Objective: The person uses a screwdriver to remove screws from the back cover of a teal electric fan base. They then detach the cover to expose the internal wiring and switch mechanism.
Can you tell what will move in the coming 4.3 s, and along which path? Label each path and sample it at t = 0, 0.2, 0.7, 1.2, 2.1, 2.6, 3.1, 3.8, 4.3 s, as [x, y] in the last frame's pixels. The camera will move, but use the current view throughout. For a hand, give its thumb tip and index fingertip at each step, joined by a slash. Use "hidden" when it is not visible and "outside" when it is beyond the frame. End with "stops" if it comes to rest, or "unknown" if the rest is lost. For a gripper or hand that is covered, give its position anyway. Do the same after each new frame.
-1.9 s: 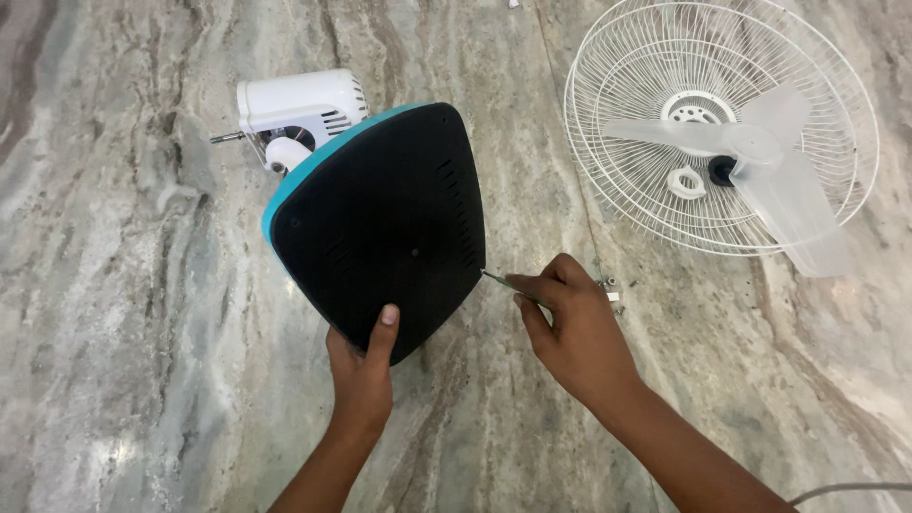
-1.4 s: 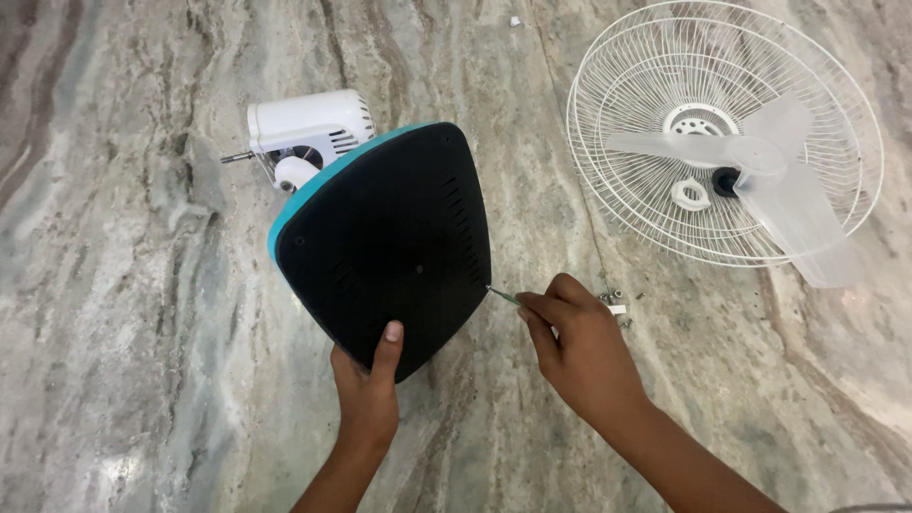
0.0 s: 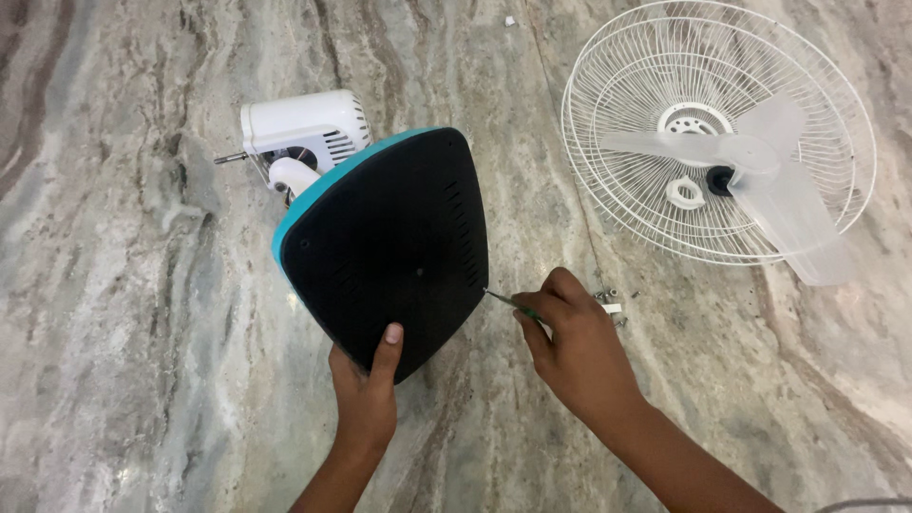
teal fan base: [366, 244] [362, 242] [365, 241] [364, 249] [364, 247] [368, 251] [367, 248] [369, 246] [392, 263]
black base cover: [392, 252] [387, 251] [390, 251] [390, 258] [390, 256] [394, 260] [393, 257] [395, 255] [424, 275]
green screwdriver: [523, 308] [524, 310] [522, 306] [521, 311] [524, 313] [521, 313] [521, 311] [544, 294] [543, 300]
small metal screw: [484, 289] [484, 290] [484, 288] [482, 293] [484, 291] [484, 295] [484, 292] [489, 292] [513, 305]
left hand: [396, 324]/[394, 319] [393, 324]/[377, 320] [396, 323]/[390, 319] [394, 325]/[391, 324] [393, 324]/[385, 318] [396, 328]/[394, 325] [396, 325]/[390, 322] [398, 324]/[379, 325] [429, 348]/[410, 340]
right hand: [516, 319]/[513, 306] [517, 319]/[517, 305] [515, 318]/[511, 300] [515, 321]/[511, 305] [515, 322]/[514, 304] [518, 322]/[512, 306] [519, 322]/[515, 309] [535, 299]/[535, 297] [511, 314]/[524, 307]

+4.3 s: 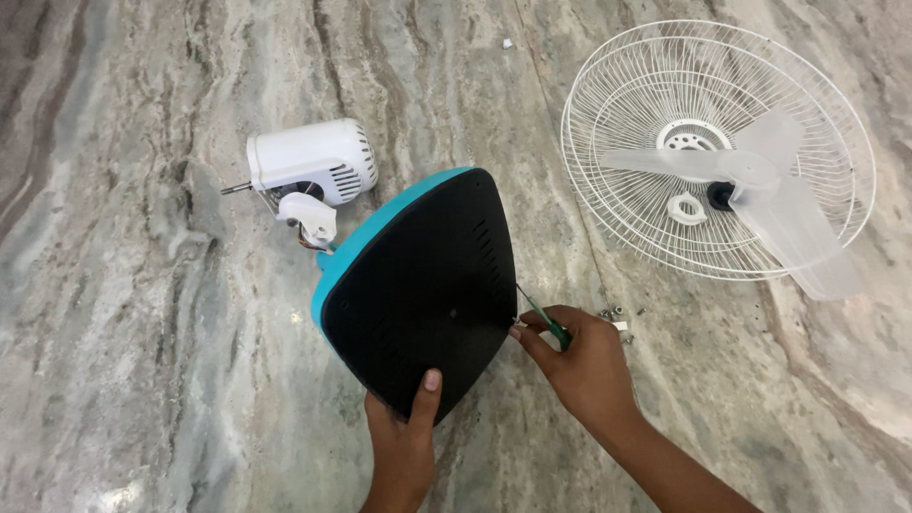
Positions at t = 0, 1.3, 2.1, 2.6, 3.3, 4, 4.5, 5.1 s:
teal fan base: [395, 282] [420, 281] [403, 302] [408, 308] [412, 322] [422, 317] [439, 316] [451, 334]
black base cover: [426, 294] [456, 292] [435, 323] [438, 326] [442, 348] [458, 350] [500, 362] [499, 373]
green screwdriver: [546, 318] [634, 325] [588, 266] [586, 261] [411, 229] [434, 227] [611, 207] [764, 275]
white fan motor: [311, 161] [311, 161] [320, 160] [314, 177] [319, 184] [348, 173] stops
left hand: [433, 368]/[413, 360] [448, 354]/[420, 336] [439, 368]/[342, 308] [460, 382]/[383, 317] [423, 436]/[391, 327] [457, 413]/[394, 322] [473, 387]/[401, 328] [467, 396]/[407, 339]
right hand: [514, 333]/[527, 325] [644, 349]/[653, 342] [601, 284]/[578, 257] [583, 257]/[579, 243] [374, 204]/[400, 234] [400, 183]/[409, 219] [628, 147]/[604, 184] [734, 275]/[724, 294]

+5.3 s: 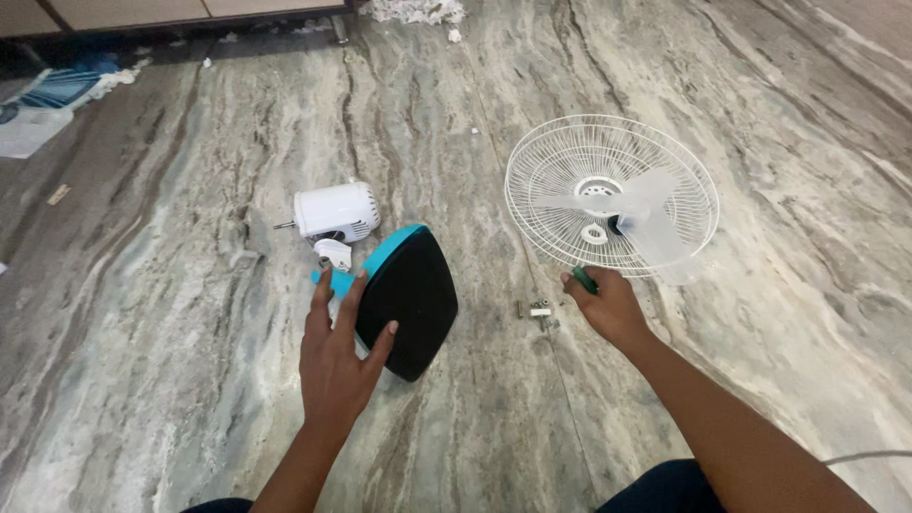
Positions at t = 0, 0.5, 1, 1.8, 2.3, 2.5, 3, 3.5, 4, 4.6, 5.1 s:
teal fan base: [385, 288] [385, 288] [385, 288] [396, 309] [390, 296] [365, 265] [367, 264] [355, 242] [381, 267] [349, 250] [361, 249]
black base cover: [409, 304] [409, 304] [503, 325] [534, 292] [535, 212] [501, 223] [452, 227] [393, 249] stops
green screwdriver: [584, 279] [545, 309] [569, 293] [615, 260] [627, 173] [586, 213] [518, 255] [436, 243] [446, 237] [401, 270] [405, 303]
white fan motor: [335, 212] [335, 212] [335, 212] [335, 212] [335, 212] [331, 184] [339, 187] [310, 190] [322, 200] hidden hidden
left hand: [391, 324]/[358, 277] [398, 325]/[372, 271] [506, 385]/[504, 336] [381, 275]/[360, 281] [369, 267]/[350, 277] [326, 274]/[330, 284] [302, 305]/[335, 297] [339, 297]/[376, 296] [357, 306]/[361, 291] [336, 294]/[350, 286] [323, 294]/[342, 279]
right hand: [565, 278]/[574, 295] [537, 316]/[552, 319] [522, 280]/[524, 317] [594, 265]/[600, 283] [598, 189]/[609, 205] [552, 222]/[559, 234] [498, 250]/[500, 269] [405, 242]/[422, 240] [419, 241]/[426, 235] [395, 262]/[400, 265] [400, 310]/[406, 296]

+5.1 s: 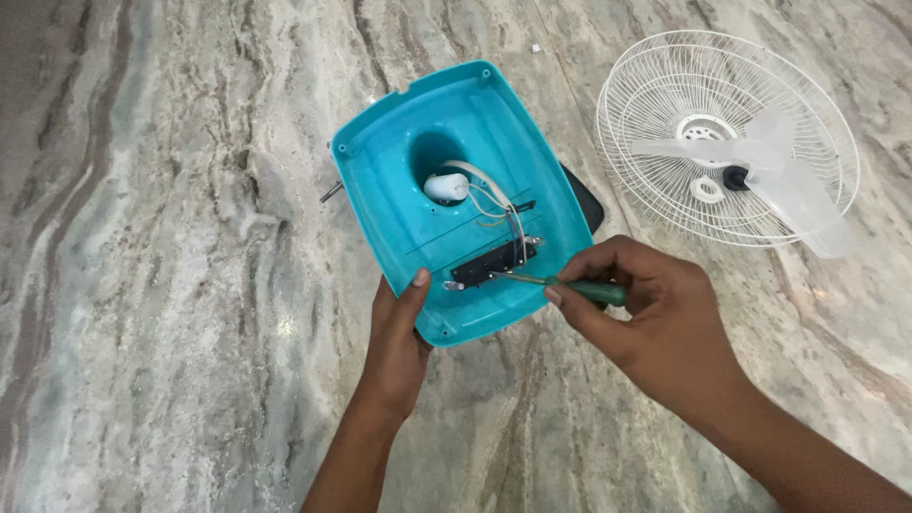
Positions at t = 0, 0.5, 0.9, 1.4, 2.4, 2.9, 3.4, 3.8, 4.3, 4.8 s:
teal fan base: [460, 202] [496, 228] [494, 230] [469, 224] [483, 236] [485, 237] [476, 214] [476, 210] [482, 219] [483, 220]
green screwdriver: [564, 286] [529, 300] [520, 306] [469, 305] [481, 306] [484, 307] [483, 289] stops
left hand: [421, 272]/[424, 243] [445, 282]/[441, 246] [441, 280]/[443, 249] [414, 293]/[395, 269] [429, 269]/[437, 270] [429, 267]/[436, 270] [428, 265]/[444, 257] [426, 264]/[441, 256] [434, 267]/[452, 266] [434, 267]/[452, 266]
right hand: [559, 298]/[562, 276] [524, 318]/[517, 294] [518, 325]/[515, 301] [478, 327]/[481, 319] [486, 316]/[493, 322] [511, 337]/[485, 303] [497, 308]/[493, 296] [496, 313]/[490, 292] [509, 311]/[484, 293] [496, 308]/[495, 299]

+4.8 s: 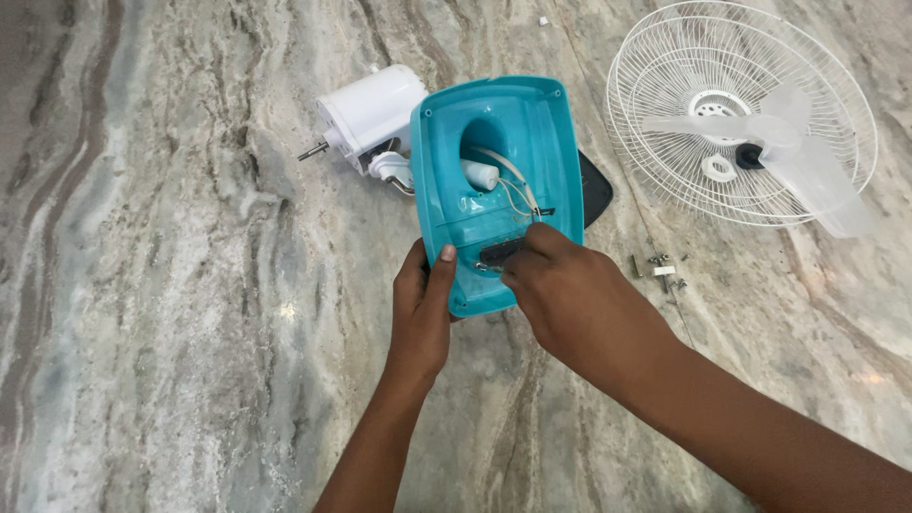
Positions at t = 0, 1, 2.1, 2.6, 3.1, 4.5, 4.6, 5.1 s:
green screwdriver: [502, 271] [507, 269] [507, 268] [504, 268] [504, 267] [507, 288] [513, 282] [522, 266]
right hand: [513, 286]/[511, 277] [504, 284]/[502, 266] [509, 294]/[521, 283] [522, 294]/[511, 265] [524, 296]/[516, 275] [518, 308]/[515, 289] [523, 303]/[518, 278] [507, 296]/[513, 258]

